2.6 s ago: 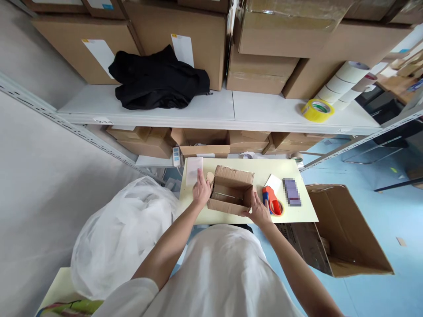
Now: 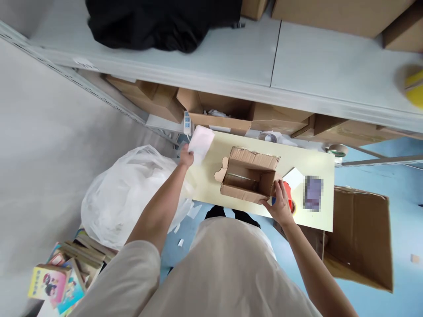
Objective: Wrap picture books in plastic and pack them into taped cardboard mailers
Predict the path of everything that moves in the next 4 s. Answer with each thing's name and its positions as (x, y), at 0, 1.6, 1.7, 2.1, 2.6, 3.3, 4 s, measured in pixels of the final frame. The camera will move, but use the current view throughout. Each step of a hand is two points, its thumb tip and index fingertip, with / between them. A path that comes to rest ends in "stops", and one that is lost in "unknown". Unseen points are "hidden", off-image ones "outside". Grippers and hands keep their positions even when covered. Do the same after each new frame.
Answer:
pale pink plastic-wrapped book: (200, 144) (245, 181) (245, 181) (245, 181) hidden hidden hidden
left hand: (189, 152)/(189, 145) (210, 186)/(215, 167) (214, 187)/(222, 166) (222, 188)/(233, 172) (225, 180)/(221, 167) (225, 183)/(220, 167) (233, 186)/(240, 175)
right hand: (263, 199)/(277, 181) (278, 194)/(289, 181) unknown

